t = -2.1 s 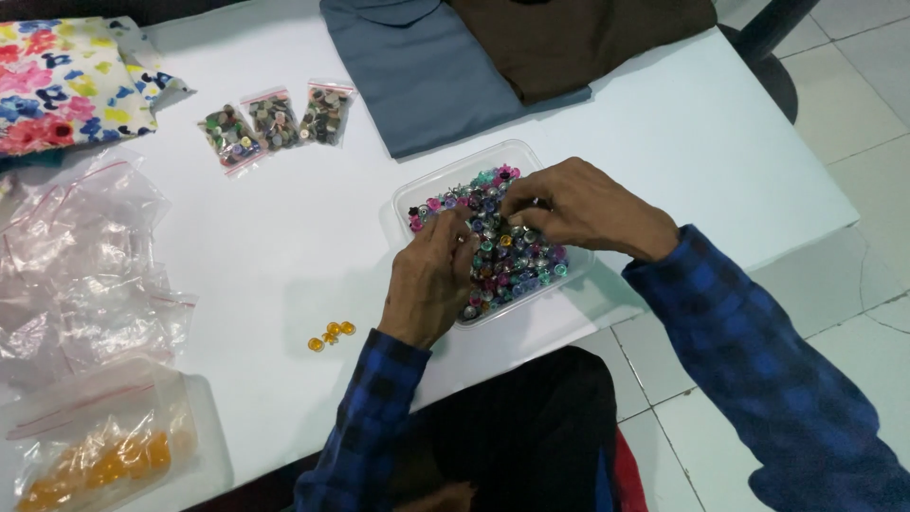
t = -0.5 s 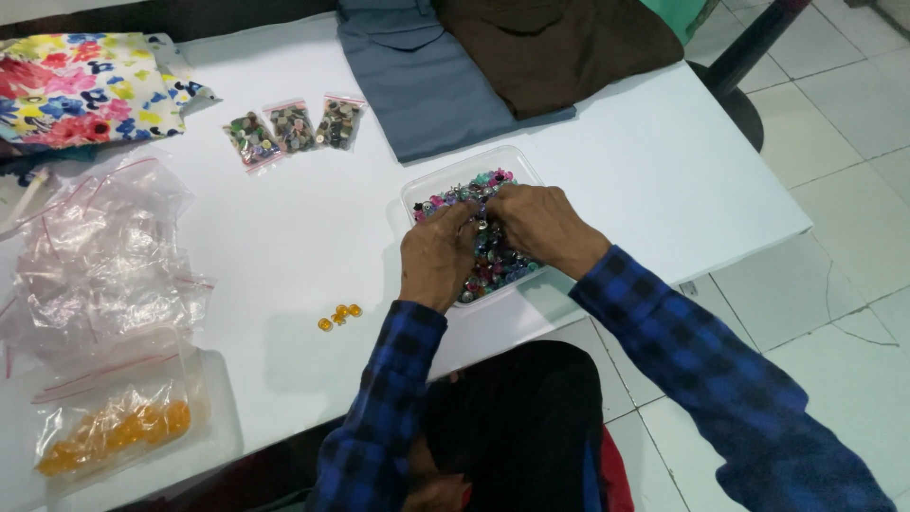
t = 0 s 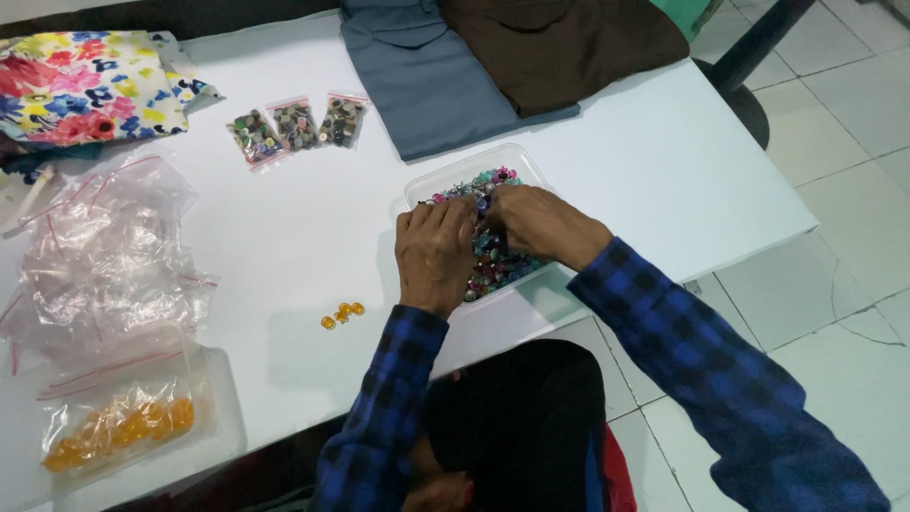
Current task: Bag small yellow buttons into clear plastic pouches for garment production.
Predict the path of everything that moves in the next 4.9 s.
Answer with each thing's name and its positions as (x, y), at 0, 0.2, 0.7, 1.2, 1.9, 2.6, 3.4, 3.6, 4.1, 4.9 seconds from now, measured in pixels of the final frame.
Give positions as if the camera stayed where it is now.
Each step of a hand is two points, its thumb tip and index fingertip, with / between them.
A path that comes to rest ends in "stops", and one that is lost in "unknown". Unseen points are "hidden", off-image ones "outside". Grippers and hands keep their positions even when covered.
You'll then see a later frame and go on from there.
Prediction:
left hand: (467, 217)/(472, 207) (465, 217)/(468, 205) (464, 225)/(468, 214) (467, 223)/(471, 212) (468, 224)/(469, 215) (467, 224)/(467, 213) (485, 234)/(487, 219) (484, 232)/(489, 218) (483, 224)/(484, 215) (336, 342)/(332, 338)
right hand: (509, 225)/(493, 220) (506, 219)/(484, 221) (513, 219)/(509, 217) (493, 194)/(487, 194) (513, 214)/(501, 218) (499, 257)/(488, 259) (496, 222)/(482, 219) (498, 214)/(483, 215) (489, 234)/(480, 214) (357, 335)/(352, 327)

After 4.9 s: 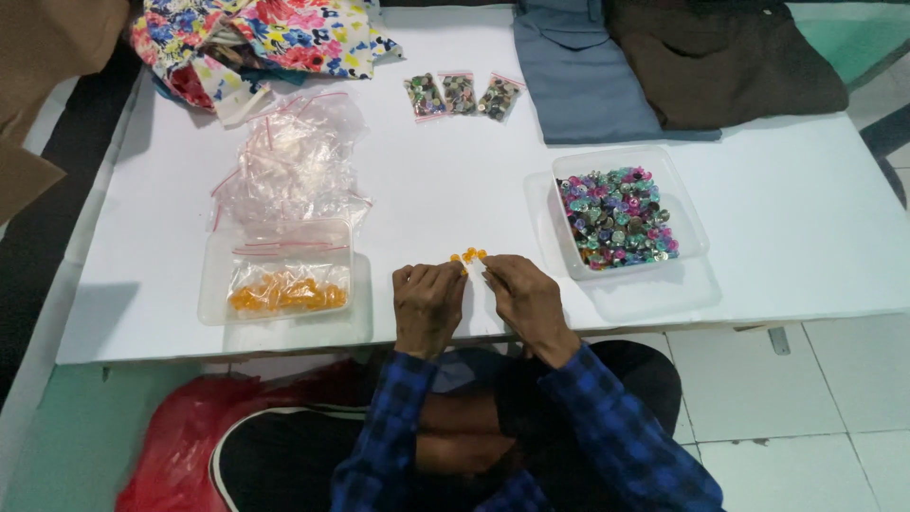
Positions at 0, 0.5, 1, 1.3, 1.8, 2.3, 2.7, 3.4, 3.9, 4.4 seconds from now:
left hand: (462, 275)/(462, 270) (463, 283)/(450, 258) (463, 279)/(458, 275) (467, 276)/(462, 272) (601, 239)/(599, 227) (571, 215)/(595, 203) (581, 230)/(583, 225) (591, 234)/(602, 227) (598, 223)/(608, 219) (494, 248)/(490, 240)
right hand: (487, 271)/(485, 263) (473, 277)/(479, 252) (474, 279)/(480, 252) (479, 277)/(488, 250) (615, 222)/(616, 202) (608, 237)/(598, 232) (635, 225)/(621, 219) (634, 234)/(620, 210) (626, 227)/(617, 215) (520, 277)/(522, 266)

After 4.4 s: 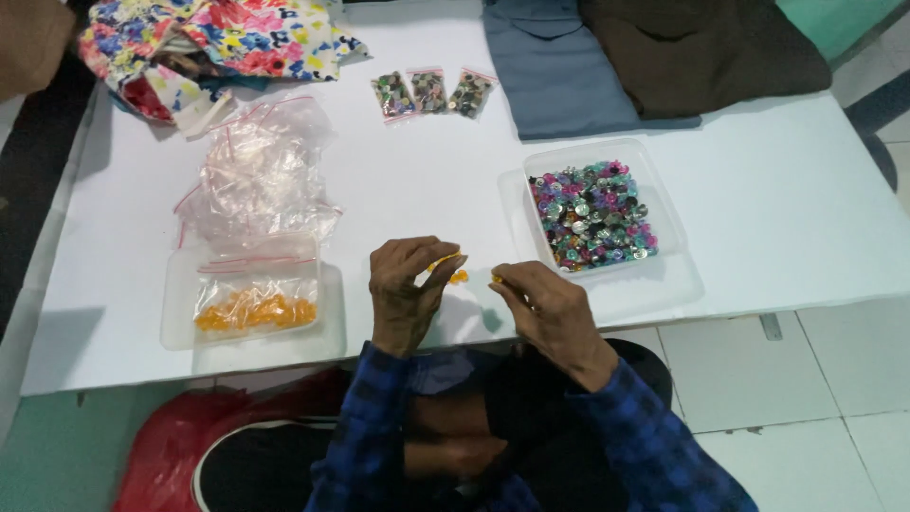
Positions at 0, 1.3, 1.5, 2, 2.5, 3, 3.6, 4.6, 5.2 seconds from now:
small clear zip pouch: hidden hidden hidden (275, 215) (298, 210) (354, 219) (409, 287) (403, 314) (411, 314)
left hand: (459, 257)/(455, 249) (381, 269)/(378, 250) (357, 266)/(339, 241) (353, 267)/(320, 243) (339, 273)/(304, 242) (365, 246)/(352, 234) (409, 308)/(400, 316) (427, 334)/(420, 338) (389, 333)/(388, 326)
right hand: (489, 286)/(490, 274) (437, 256)/(435, 240) (352, 223)/(359, 217) (290, 210)/(303, 207) (314, 198)/(318, 199) (378, 201)/(387, 189) (424, 306)/(427, 285) (429, 325)/(418, 283) (444, 292)/(456, 250)

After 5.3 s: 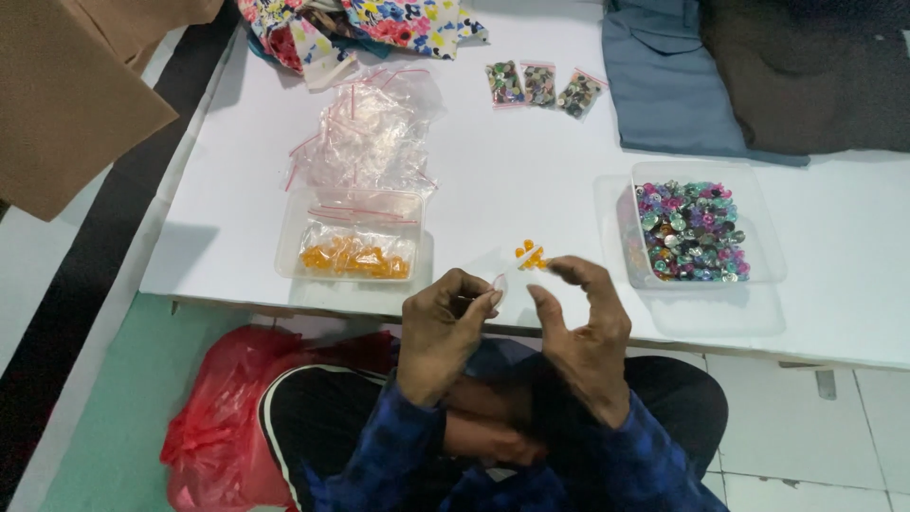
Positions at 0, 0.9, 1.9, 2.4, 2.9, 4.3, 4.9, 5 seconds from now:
small clear zip pouch: (509, 279) (509, 283) (529, 283) (541, 281) (511, 278) (491, 262) stops
left hand: (499, 291)/(494, 291) (496, 293)/(502, 287) (515, 304)/(512, 300) (529, 320)/(550, 272) (511, 281)/(506, 286) (497, 271)/(493, 249) (484, 266)/(482, 244) (485, 264)/(483, 244)
right hand: (533, 287)/(555, 260) (523, 316)/(509, 297) (540, 314)/(524, 301) (565, 294)/(544, 285) (541, 273)/(523, 267) (513, 252)/(499, 242) (547, 249)/(530, 243) (546, 250)/(534, 245)

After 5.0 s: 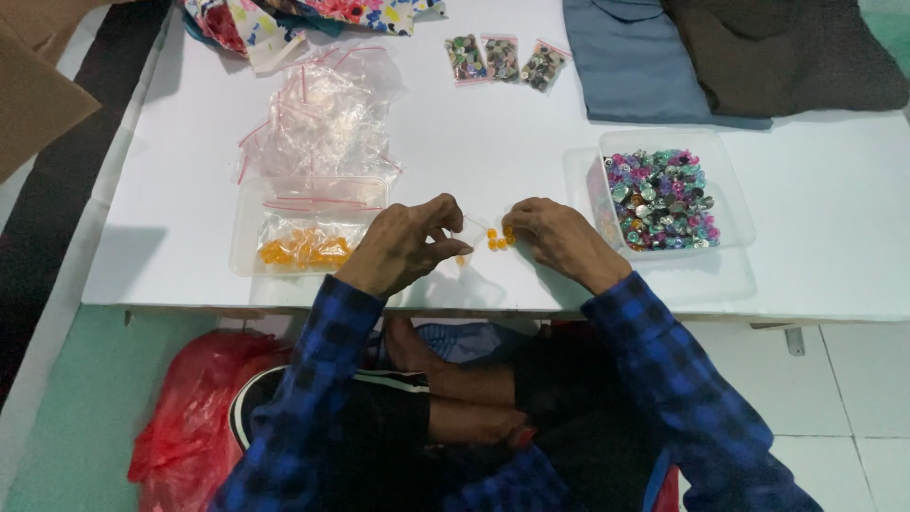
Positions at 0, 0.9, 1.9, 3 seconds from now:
small yellow button: (508, 230) (462, 257) (470, 256) (468, 261)
small yellow button: hidden hidden (521, 217) (468, 255)
right hand: (523, 233)/(511, 229) (509, 218)/(498, 204) (525, 225)/(515, 209) (502, 244)/(501, 233)

